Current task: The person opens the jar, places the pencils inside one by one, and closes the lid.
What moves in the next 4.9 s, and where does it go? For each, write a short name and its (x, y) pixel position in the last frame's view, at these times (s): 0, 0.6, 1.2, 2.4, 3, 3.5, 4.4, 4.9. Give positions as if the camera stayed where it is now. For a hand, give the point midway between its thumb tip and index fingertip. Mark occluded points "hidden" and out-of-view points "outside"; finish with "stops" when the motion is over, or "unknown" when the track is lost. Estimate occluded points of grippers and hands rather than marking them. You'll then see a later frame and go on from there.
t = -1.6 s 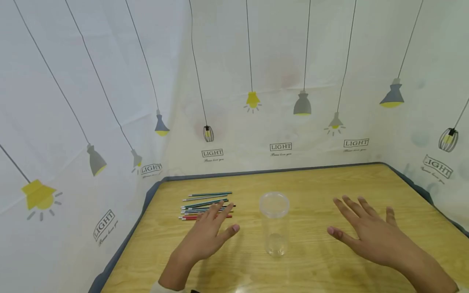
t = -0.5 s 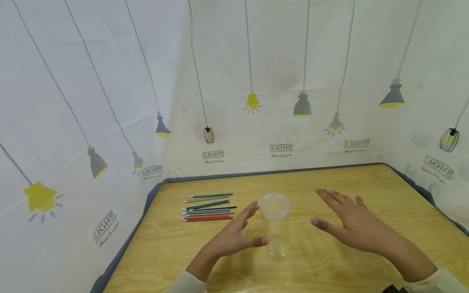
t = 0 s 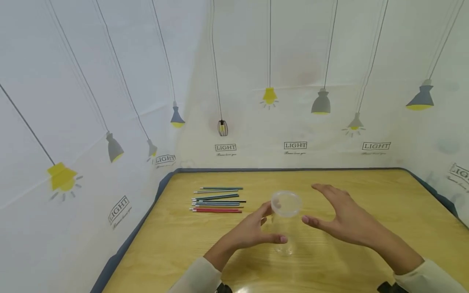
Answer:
right hand: (304, 198) (283, 202) (281, 202) (284, 202) (281, 203) (281, 199) stops

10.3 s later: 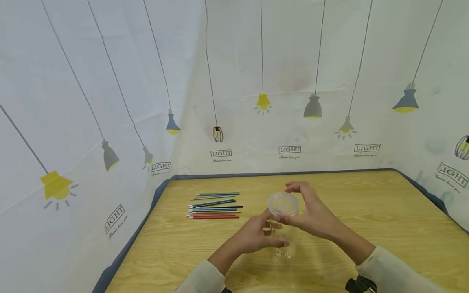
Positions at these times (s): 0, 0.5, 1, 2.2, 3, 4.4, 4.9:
translucent round plastic jar lid: (284, 203) (284, 203) (284, 203) (284, 201) (325, 190) (408, 210) hidden
right hand: (279, 200) (278, 200) (278, 199) (277, 197) (315, 188) (399, 202) unknown

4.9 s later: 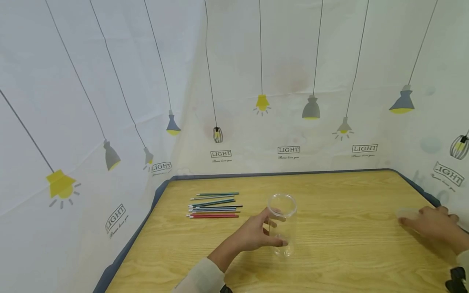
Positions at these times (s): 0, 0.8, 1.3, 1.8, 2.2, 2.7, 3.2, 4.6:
left hand: (284, 223) (259, 217) (235, 201) (226, 199) (225, 197) (224, 199) (224, 203) (221, 204)

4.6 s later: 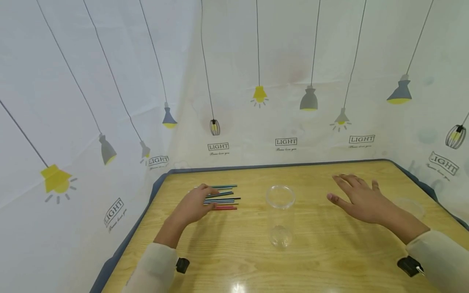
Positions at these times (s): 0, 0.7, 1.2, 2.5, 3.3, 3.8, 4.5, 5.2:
red pencil: (212, 208) (212, 208) (212, 208) (212, 208) (213, 207) (212, 207) (225, 191) (243, 168)
left hand: (219, 197) (218, 208) (219, 208) (222, 202) (219, 204) (219, 204) (225, 185) (238, 163)
right hand: (324, 185) (317, 190) (287, 195) (268, 199) stops

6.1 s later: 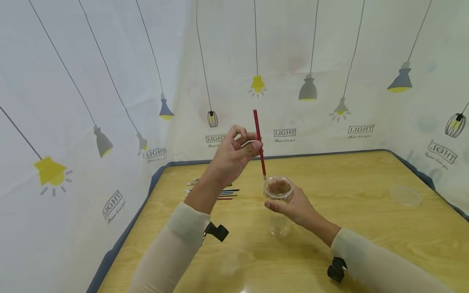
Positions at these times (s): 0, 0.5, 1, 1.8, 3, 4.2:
red pencil: (260, 145) (268, 151) (269, 154) (279, 205) stops
left hand: (252, 142) (259, 147) (261, 150) (256, 144) (231, 170) (221, 190)

